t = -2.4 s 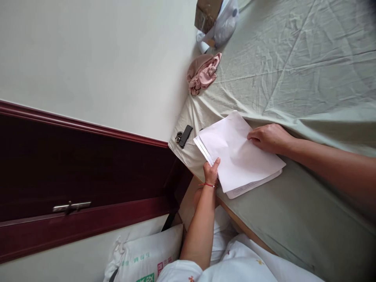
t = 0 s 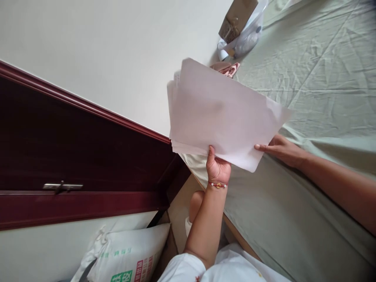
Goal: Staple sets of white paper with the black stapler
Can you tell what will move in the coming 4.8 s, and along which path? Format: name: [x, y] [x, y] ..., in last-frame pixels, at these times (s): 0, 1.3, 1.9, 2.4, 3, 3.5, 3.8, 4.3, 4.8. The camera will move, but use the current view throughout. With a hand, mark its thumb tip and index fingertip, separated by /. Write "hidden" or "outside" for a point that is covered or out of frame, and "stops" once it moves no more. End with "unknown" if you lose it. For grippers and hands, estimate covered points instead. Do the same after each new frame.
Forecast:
stack of white paper: [223, 116] [223, 156] [227, 150] [226, 152] [227, 153] [223, 157] [220, 148] [222, 158] [246, 186]
left hand: [210, 144]/[216, 136] [210, 174]/[203, 165] [211, 175]/[206, 167] [210, 173]/[207, 168] [214, 179]/[210, 170] [211, 177]/[207, 170] [207, 170]/[204, 164] [201, 174]/[200, 168] [207, 177]/[210, 172]
right hand: [256, 146]/[249, 137] [251, 160]/[252, 157] [253, 154]/[251, 149] [253, 153]/[253, 152] [253, 162]/[250, 154] [252, 162]/[252, 158] [251, 160]/[258, 160] [254, 152]/[252, 129] [255, 159]/[252, 157]

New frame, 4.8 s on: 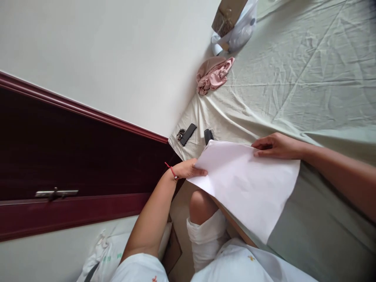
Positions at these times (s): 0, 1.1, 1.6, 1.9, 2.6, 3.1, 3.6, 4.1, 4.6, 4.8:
stack of white paper: [247, 182] [242, 171] [250, 171] [249, 166] [249, 164] [250, 164] [248, 160] [242, 154] [242, 158] [244, 158]
left hand: [207, 175]/[210, 170] [207, 172]/[208, 170] [209, 155]/[207, 157] [211, 153]/[207, 151] [211, 150]/[204, 146] [206, 155]/[210, 140] [209, 155]/[207, 140] [202, 157]/[219, 153] [220, 160]/[219, 169] [221, 161]/[219, 167]
right hand: [256, 155]/[251, 152] [251, 150]/[250, 144] [255, 148]/[266, 153] [257, 146]/[265, 153] [257, 146]/[265, 155] [259, 147]/[266, 154] [258, 146]/[267, 153] [258, 140]/[257, 146] [255, 147]/[269, 148] [257, 145]/[270, 147]

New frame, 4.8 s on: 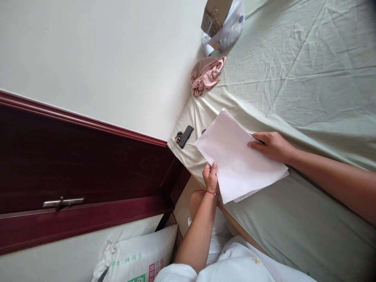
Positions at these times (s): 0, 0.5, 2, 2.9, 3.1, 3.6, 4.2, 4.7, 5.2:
left hand: [216, 162]/[215, 168] [214, 162]/[214, 167] [210, 162]/[203, 160] [212, 166]/[214, 164] [214, 166]/[215, 163] [216, 164]/[206, 159] [211, 162]/[212, 166] [213, 161]/[213, 167] unknown
right hand: [250, 144]/[263, 145] [252, 143]/[254, 143] [254, 141]/[262, 144] [254, 140]/[263, 143] [254, 140]/[263, 142] [255, 139]/[257, 142] [254, 140]/[255, 143] [253, 141]/[252, 143] [255, 137]/[253, 140]

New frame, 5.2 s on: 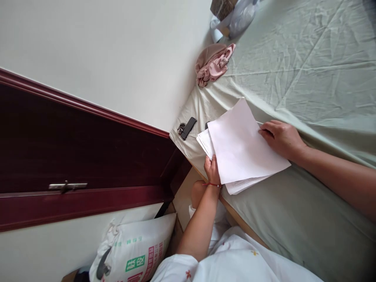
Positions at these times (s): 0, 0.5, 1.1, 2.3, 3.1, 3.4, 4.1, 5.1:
stack of white paper: [243, 146] [242, 149] [242, 152] [242, 151] [223, 148] [210, 132] [220, 121] [227, 139]
right hand: [261, 131]/[259, 134] [259, 134]/[256, 138] [258, 135]/[256, 140] [259, 135]/[255, 139] [253, 147]/[256, 149] [251, 145]/[251, 152] [254, 137]/[251, 130] unknown

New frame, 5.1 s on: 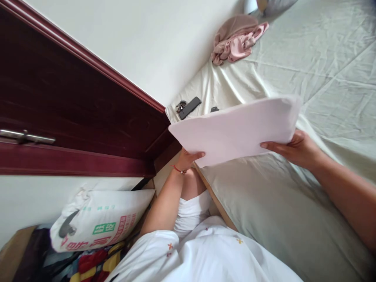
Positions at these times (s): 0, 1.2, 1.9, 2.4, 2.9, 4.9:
stack of white paper: [235, 132] [239, 135] [244, 152] [256, 159] [257, 154] [263, 150]
black stapler: [214, 110] [214, 110] [214, 110] [214, 110] [214, 110] [216, 118]
left hand: [205, 154]/[200, 141] [208, 152]/[204, 146] [207, 149]/[198, 157] [214, 142]/[211, 142] [212, 133]/[208, 128] [211, 130]/[221, 122]

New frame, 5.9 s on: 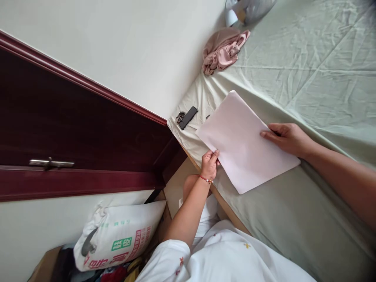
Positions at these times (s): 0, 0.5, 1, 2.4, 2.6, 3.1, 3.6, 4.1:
stack of white paper: [246, 143] [252, 145] [253, 147] [252, 144] [252, 143] [251, 147] stops
left hand: [220, 150]/[218, 155] [216, 149]/[215, 155] [215, 149]/[215, 155] [216, 151]/[213, 148] [216, 151]/[212, 147] [218, 150]/[214, 152] [218, 149]/[214, 155] [221, 150]/[206, 147]
right hand: [260, 135]/[276, 139] [263, 135]/[262, 135] [266, 135]/[274, 137] [266, 134]/[263, 135] [266, 133]/[263, 135] [266, 133]/[271, 135] [269, 131]/[266, 131] [268, 132]/[265, 132]

